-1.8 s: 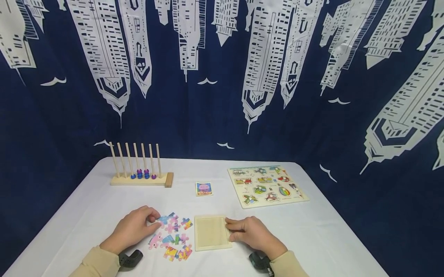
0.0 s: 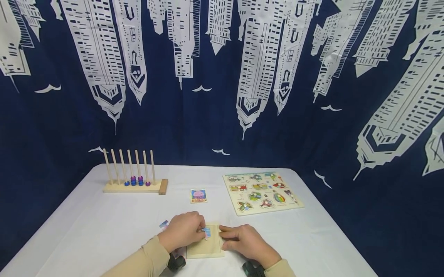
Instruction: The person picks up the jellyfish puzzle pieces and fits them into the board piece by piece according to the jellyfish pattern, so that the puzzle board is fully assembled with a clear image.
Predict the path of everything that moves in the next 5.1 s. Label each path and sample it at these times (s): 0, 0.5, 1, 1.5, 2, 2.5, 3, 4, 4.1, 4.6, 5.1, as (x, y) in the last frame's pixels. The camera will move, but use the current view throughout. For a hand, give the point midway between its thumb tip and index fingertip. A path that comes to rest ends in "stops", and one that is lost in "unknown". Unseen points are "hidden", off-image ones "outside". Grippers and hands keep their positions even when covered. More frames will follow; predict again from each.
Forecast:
blue corner puzzle piece with pink tab: (206, 232) (214, 230) stops
pink jellyfish face puzzle piece: (147, 249) (147, 249) (147, 249) (147, 249) (147, 249) (147, 249) (149, 247) (150, 229) (151, 228) (154, 225) (169, 224)
left hand: (209, 233) (215, 231) (215, 232) (212, 230) (158, 220) (153, 227) (153, 247) (151, 231) (152, 230) (157, 227) (171, 225)

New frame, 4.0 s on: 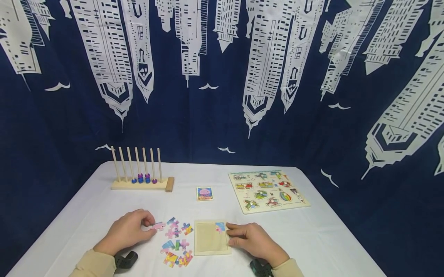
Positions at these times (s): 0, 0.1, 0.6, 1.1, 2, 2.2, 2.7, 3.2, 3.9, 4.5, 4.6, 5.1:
pink jellyfish face puzzle piece: (158, 226) (159, 226) (162, 222) (176, 222) (212, 226) stops
left hand: (159, 228) (159, 228) (165, 225) (179, 223) (214, 228) (215, 227) (214, 228) (220, 231) (222, 229) (222, 229) (221, 227) (217, 225)

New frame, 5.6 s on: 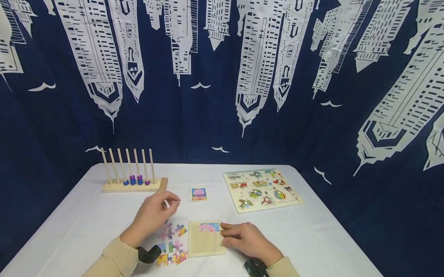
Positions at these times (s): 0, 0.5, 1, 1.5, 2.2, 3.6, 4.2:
blue and pink corner puzzle piece: (162, 248) (162, 248) (162, 248) (161, 248) (161, 248) (162, 244) (166, 236)
left hand: (184, 204) (160, 219) (166, 238) (165, 248) (167, 248) (167, 239) (169, 230)

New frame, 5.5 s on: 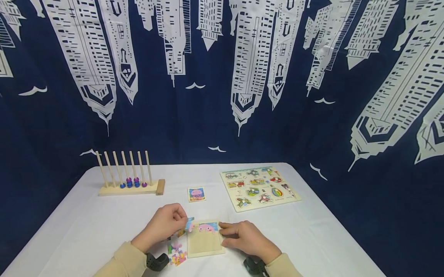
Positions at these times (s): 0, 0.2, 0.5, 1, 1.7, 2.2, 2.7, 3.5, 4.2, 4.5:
left hand: (191, 220) (195, 222) (196, 225) (200, 227) (204, 230) (205, 229) (190, 211) (170, 226) (171, 240) (163, 232)

